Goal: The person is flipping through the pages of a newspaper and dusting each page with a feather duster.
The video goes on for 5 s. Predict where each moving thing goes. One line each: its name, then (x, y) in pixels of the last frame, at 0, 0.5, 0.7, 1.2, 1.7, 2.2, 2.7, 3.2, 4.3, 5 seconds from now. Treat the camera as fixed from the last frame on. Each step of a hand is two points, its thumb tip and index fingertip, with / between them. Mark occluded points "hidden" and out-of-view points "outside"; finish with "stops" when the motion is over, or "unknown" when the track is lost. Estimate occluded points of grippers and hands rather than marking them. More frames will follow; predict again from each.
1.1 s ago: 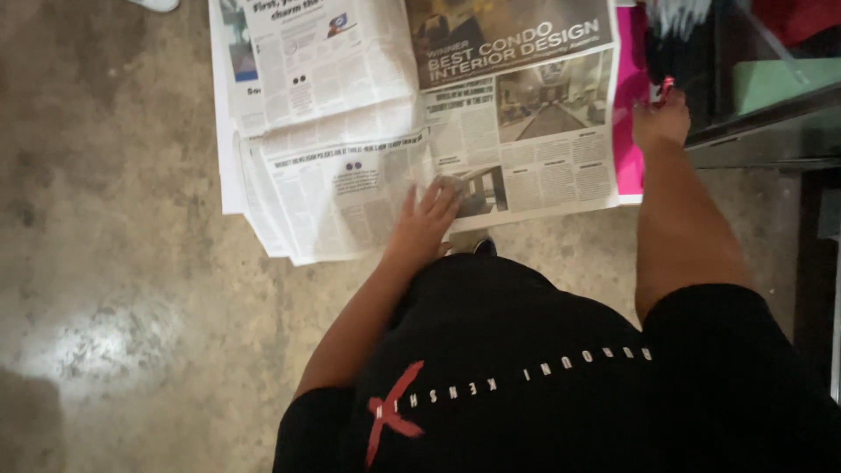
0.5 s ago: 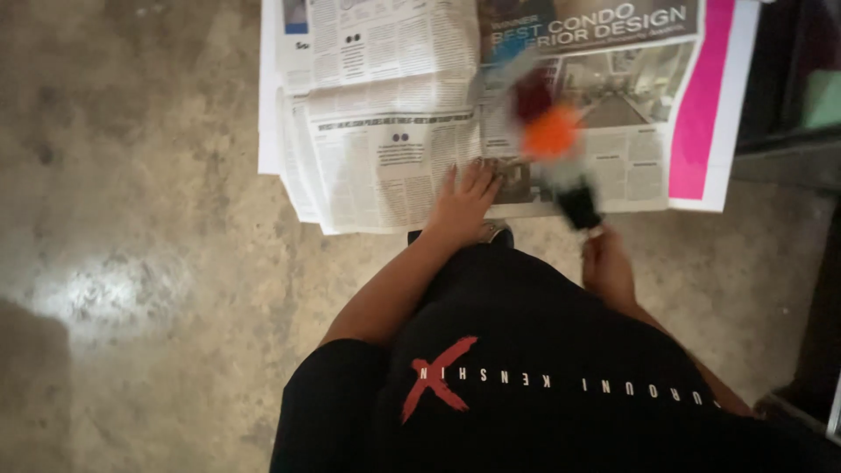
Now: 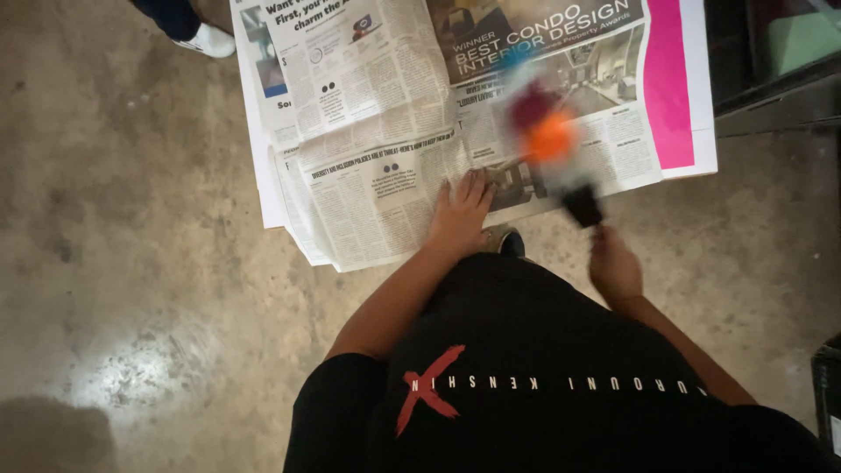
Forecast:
multicolored feather duster: (559, 158) (576, 124) (507, 74) outside (418, 58) (365, 84) (455, 144) (443, 132) (399, 61) (314, 58)
open newspaper with condo advertisement: (449, 89) (449, 89) (449, 89) (449, 89) (449, 89) (449, 89) (458, 55) (480, 43) (462, 51) (468, 47)
left hand: (492, 231)/(490, 185) (495, 233)/(494, 184) (496, 230)/(497, 182) (509, 221)/(505, 176) (473, 140)/(477, 133) (405, 180)/(399, 172) (431, 238)/(427, 238) (432, 229)/(428, 219) (369, 161)/(366, 148) (314, 138)/(308, 137)
right hand: (603, 236)/(607, 229) (599, 208)/(605, 197) (574, 148)/(573, 134) (625, 35)/(624, 22) (494, 156)/(489, 117) (549, 53)/(568, 7) outside outside outside outside

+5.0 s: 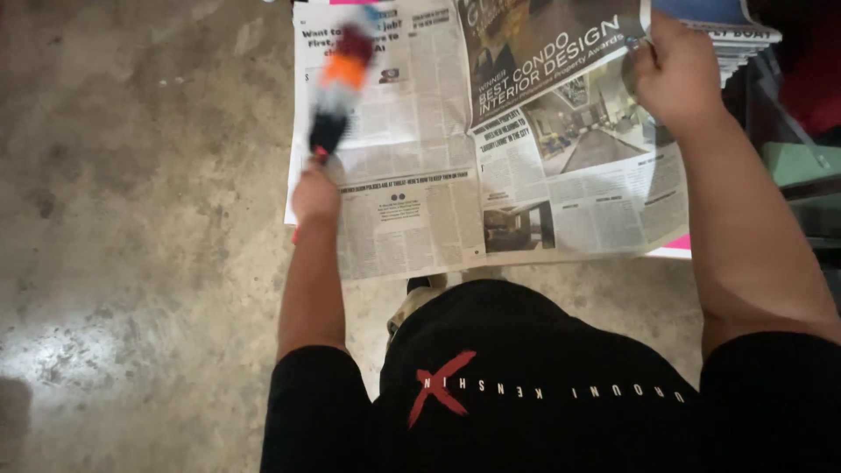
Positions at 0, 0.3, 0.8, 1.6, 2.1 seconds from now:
multicolored feather duster: (336, 96) (361, 88) (573, 102) (687, 75) (687, 75)
open newspaper with condo advertisement: (473, 130) (473, 131) (455, 128) stops
left hand: (322, 166)/(316, 164) (358, 184)/(357, 175) (517, 209)/(515, 196) (500, 255)/(505, 226) (500, 249)/(499, 242)
right hand: (641, 48)/(637, 34) (670, 72)/(675, 45) (532, 187)/(527, 185) (659, 185)/(691, 156) (632, 177)/(636, 180)

